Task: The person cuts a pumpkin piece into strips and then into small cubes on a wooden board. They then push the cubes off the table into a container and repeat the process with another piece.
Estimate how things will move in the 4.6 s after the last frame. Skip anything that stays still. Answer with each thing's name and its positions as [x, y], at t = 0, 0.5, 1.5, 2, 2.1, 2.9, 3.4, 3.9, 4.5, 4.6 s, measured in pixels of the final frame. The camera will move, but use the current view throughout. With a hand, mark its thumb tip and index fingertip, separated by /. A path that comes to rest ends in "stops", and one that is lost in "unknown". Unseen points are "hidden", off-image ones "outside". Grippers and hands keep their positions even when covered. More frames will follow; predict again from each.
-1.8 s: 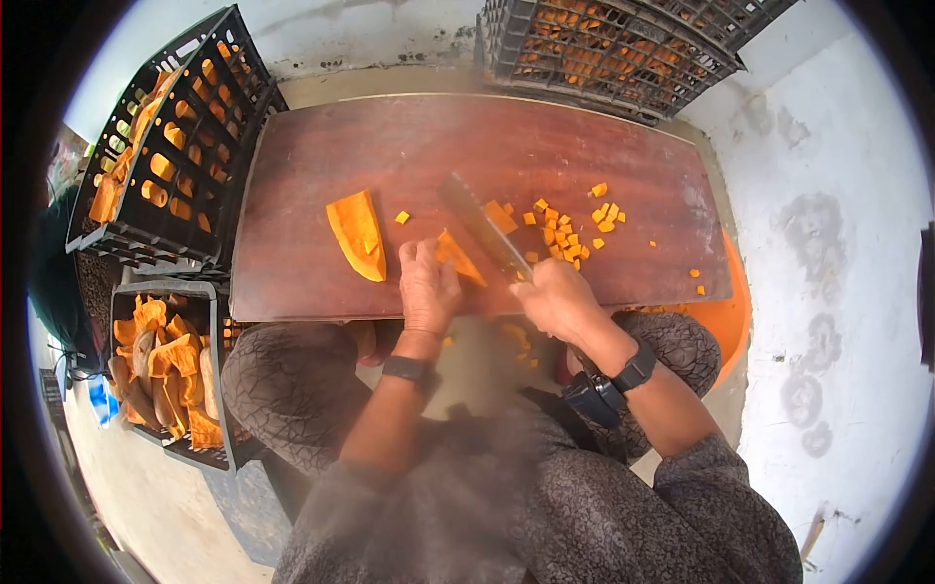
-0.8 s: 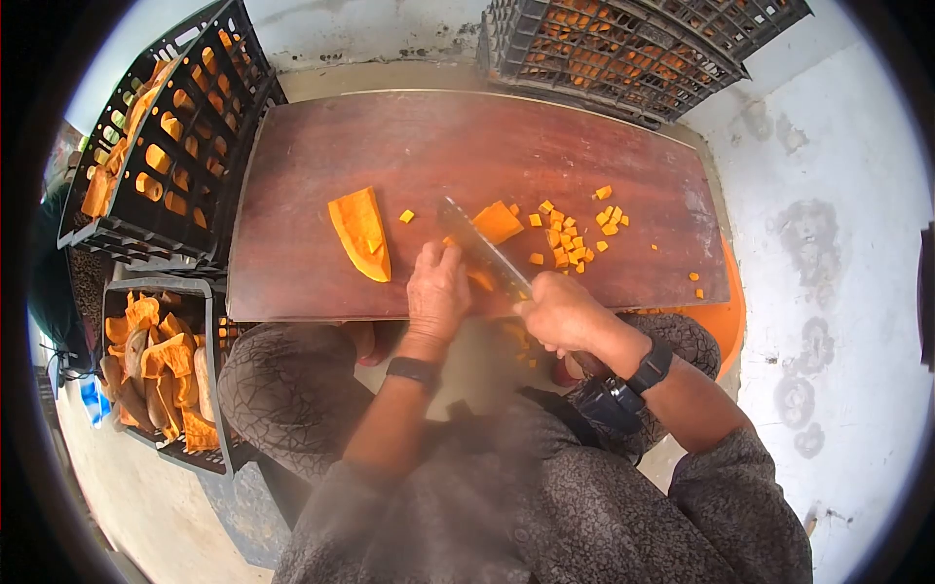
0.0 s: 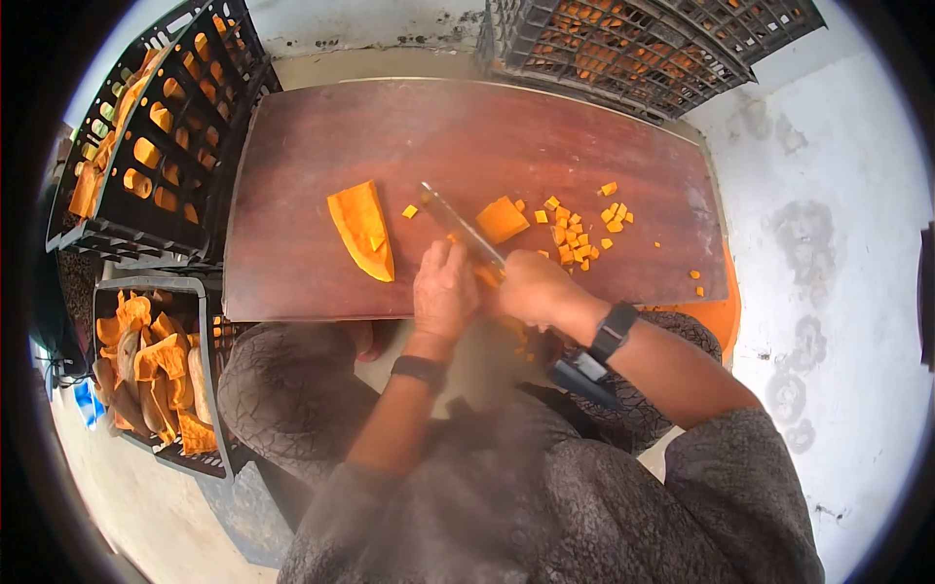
steel cleaver: [463, 228] [480, 241] [476, 243] [470, 244] [471, 244] [493, 236] [492, 235] [499, 243] [493, 237] [475, 232]
long pumpkin piece: [476, 263] [478, 266] [480, 268] [481, 267] [480, 267] [480, 262] [468, 247] [467, 241] [465, 239] [455, 232]
left hand: [465, 266]/[465, 254] [465, 264]/[467, 251] [462, 268]/[467, 252] [460, 265]/[464, 256] [459, 265]/[465, 252] [486, 283]/[479, 252] [489, 284]/[488, 260] [486, 274]/[486, 257] [486, 273]/[487, 251] [478, 265]/[479, 242]
right hand: [506, 292]/[517, 299] [535, 313]/[538, 321] [524, 310]/[525, 304] [524, 305]/[520, 296] [527, 306]/[523, 299] [528, 304]/[524, 308] [529, 308]/[527, 315] [538, 320]/[538, 325] [542, 307]/[543, 315] [526, 282]/[525, 286]

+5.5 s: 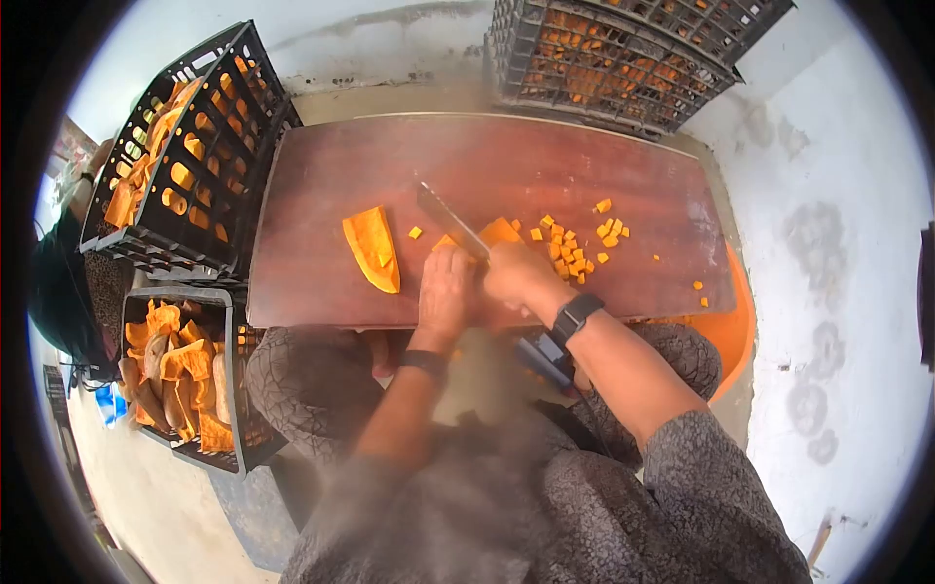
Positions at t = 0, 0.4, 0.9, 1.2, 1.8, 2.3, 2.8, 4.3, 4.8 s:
steel cleaver: [453, 222] [461, 233] [474, 231] [484, 241] [480, 249] [491, 256] [491, 259] [468, 242] [475, 245]
long pumpkin piece: [447, 245] [460, 252] [473, 261] [476, 262] [478, 273] [485, 274] [488, 276] stops
right hand: [501, 282]/[500, 288] [505, 284]/[506, 287] [519, 287]/[518, 287] [526, 293]/[540, 301] [520, 302]/[534, 312] [532, 307]/[542, 325] [537, 308]/[551, 315] [515, 293]/[522, 293] [526, 298]/[526, 295]

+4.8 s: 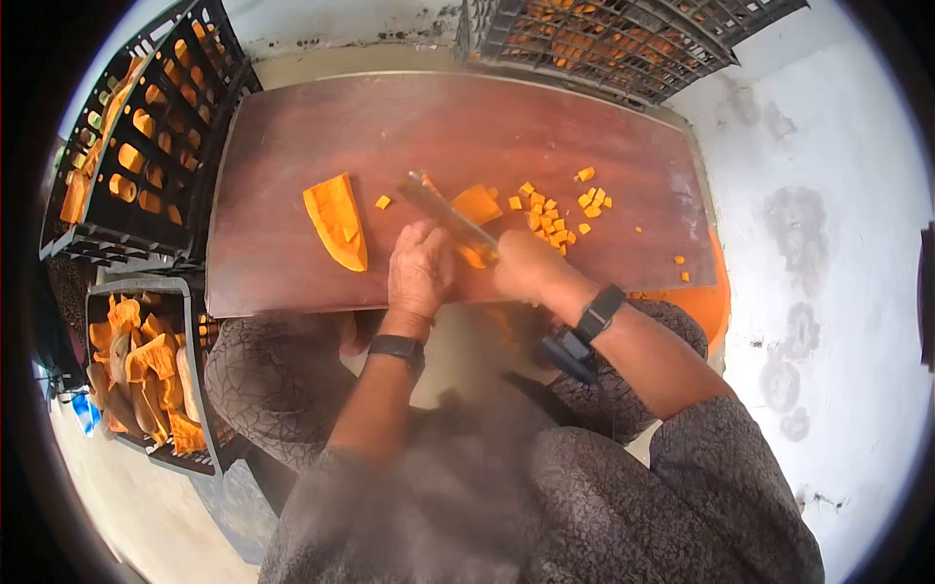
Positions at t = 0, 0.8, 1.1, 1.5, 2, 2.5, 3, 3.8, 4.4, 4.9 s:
steel cleaver: [450, 216] [426, 200] [450, 228] [431, 192] [499, 198] [549, 206] [542, 203] [513, 215] [553, 220] [547, 222]
square pumpkin chunk: [476, 206] [476, 206] [476, 206] [476, 206] [476, 206] [495, 206] [472, 153] [455, 151] stops
long pumpkin piece: [469, 254] [460, 249] [468, 255] [458, 252] [459, 250] [459, 250] [459, 250] [459, 250] [459, 250] [484, 233]
curved pumpkin strip: [431, 187] [431, 187] [431, 187] [431, 187] [431, 187] [431, 187] [422, 193] [407, 203] [389, 204] [389, 204]
left hand: [444, 244]/[450, 235] [443, 247]/[448, 240] [444, 249]/[448, 240] [448, 254]/[451, 242] [450, 236]/[449, 230] [485, 226]/[495, 194] [476, 169]/[477, 133] [448, 236]/[428, 206] [391, 214]/[388, 197] [480, 257]/[479, 232]
right hand: [507, 274]/[506, 270] [483, 259]/[482, 255] [507, 286]/[507, 280] [478, 255]/[475, 254] [514, 265]/[524, 274] [538, 267]/[543, 288] [536, 268]/[538, 278] [531, 285]/[538, 292] [552, 275]/[560, 290] [552, 278]/[560, 290]

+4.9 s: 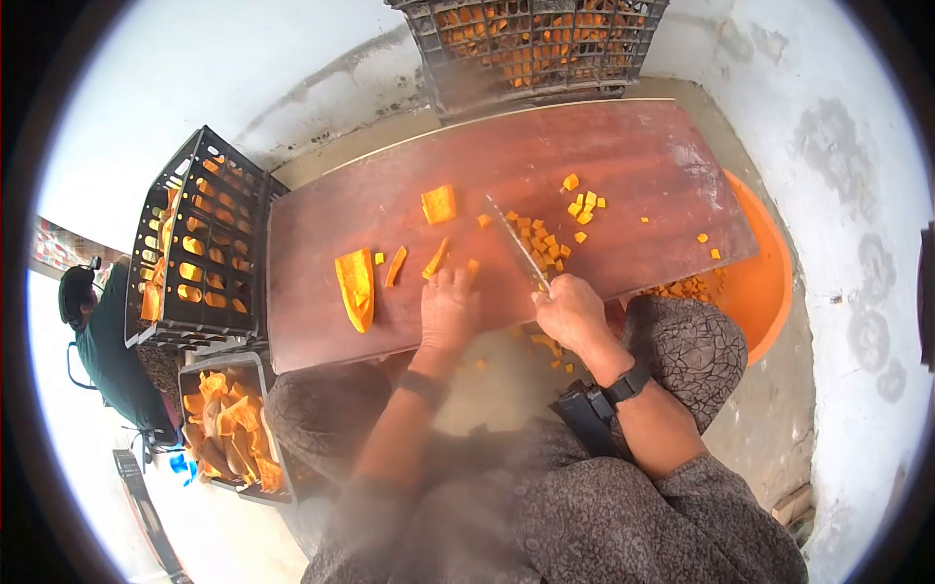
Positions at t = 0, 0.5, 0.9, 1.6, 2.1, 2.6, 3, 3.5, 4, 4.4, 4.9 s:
steel cleaver: [517, 244] [501, 259] [507, 270] [480, 240] [504, 267] [503, 267] [481, 251] [478, 240] [509, 256] [508, 274] [480, 256]
long pumpkin piece: [469, 270] [492, 272] [489, 276] [485, 277] [491, 277] hidden hidden hidden [494, 276] stops
left hand: [473, 292]/[465, 271] [484, 295]/[484, 275] [479, 292]/[483, 274] [479, 296]/[483, 279] [482, 290]/[488, 275] [483, 288]/[491, 272] [486, 287]/[490, 274] stops
right hand: [533, 296]/[552, 305] [533, 309]/[555, 315] [535, 316]/[559, 323] [509, 292]/[525, 293] [538, 317]/[555, 319] [540, 318]/[560, 331] [527, 310]/[531, 306] [516, 288]/[525, 288] [542, 313]/[558, 314] [543, 322]/[564, 326] [529, 304]/[532, 301]

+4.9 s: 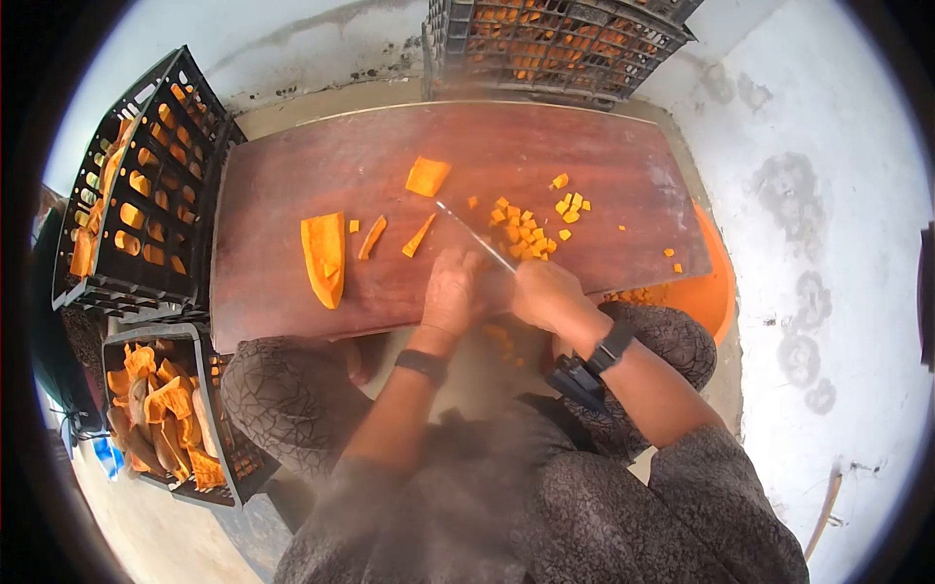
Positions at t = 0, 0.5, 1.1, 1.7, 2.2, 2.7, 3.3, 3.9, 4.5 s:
steel cleaver: [476, 238] [509, 225] [512, 259] [487, 239] [488, 237] [479, 222] [468, 223] [516, 229] [507, 255]
right hand: [524, 293]/[524, 291] [529, 291]/[536, 304] [542, 314]/[562, 320] [535, 309]/[536, 314] [532, 302]/[530, 309] [518, 295]/[514, 299] [505, 295]/[505, 296] [534, 293]/[541, 311] [537, 313]/[553, 331]

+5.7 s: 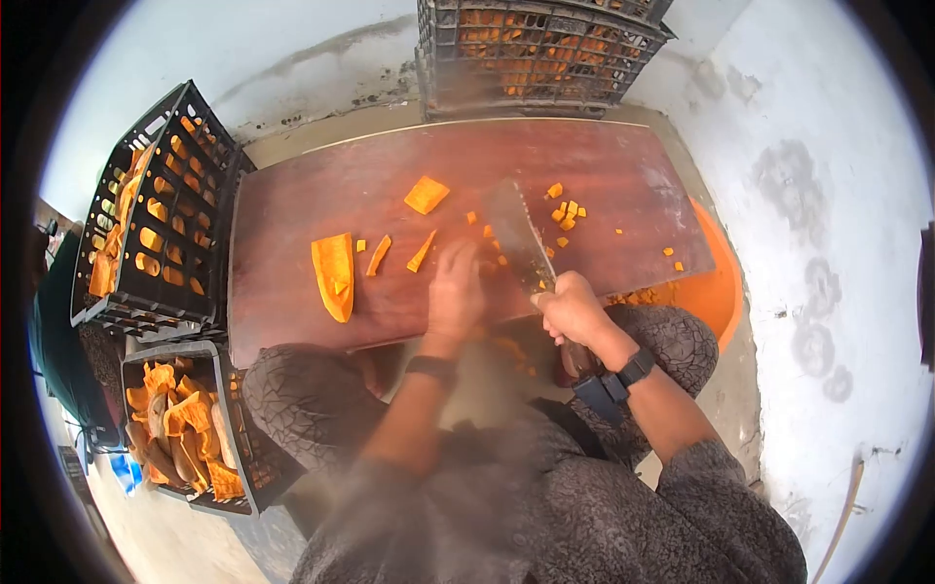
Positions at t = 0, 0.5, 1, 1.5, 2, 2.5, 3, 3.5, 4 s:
steel cleaver: [519, 237] [520, 261] [511, 260] [506, 259] [478, 243] [497, 264] [493, 264] [475, 236] [497, 261]
tapered pumpkin strip: [421, 251] [433, 247] [482, 272] stops
left hand: [476, 264]/[477, 247] [431, 270]/[427, 246] [479, 291]/[481, 272] [471, 290]/[471, 274] [471, 289]/[474, 276] stops
right hand: [536, 297]/[547, 313] [538, 313]/[550, 330] [535, 313]/[550, 322] [539, 311]/[554, 317] [519, 297]/[523, 298] [533, 315]/[543, 319] [538, 316]/[543, 321] [515, 296]/[519, 298] [527, 314]/[547, 316]

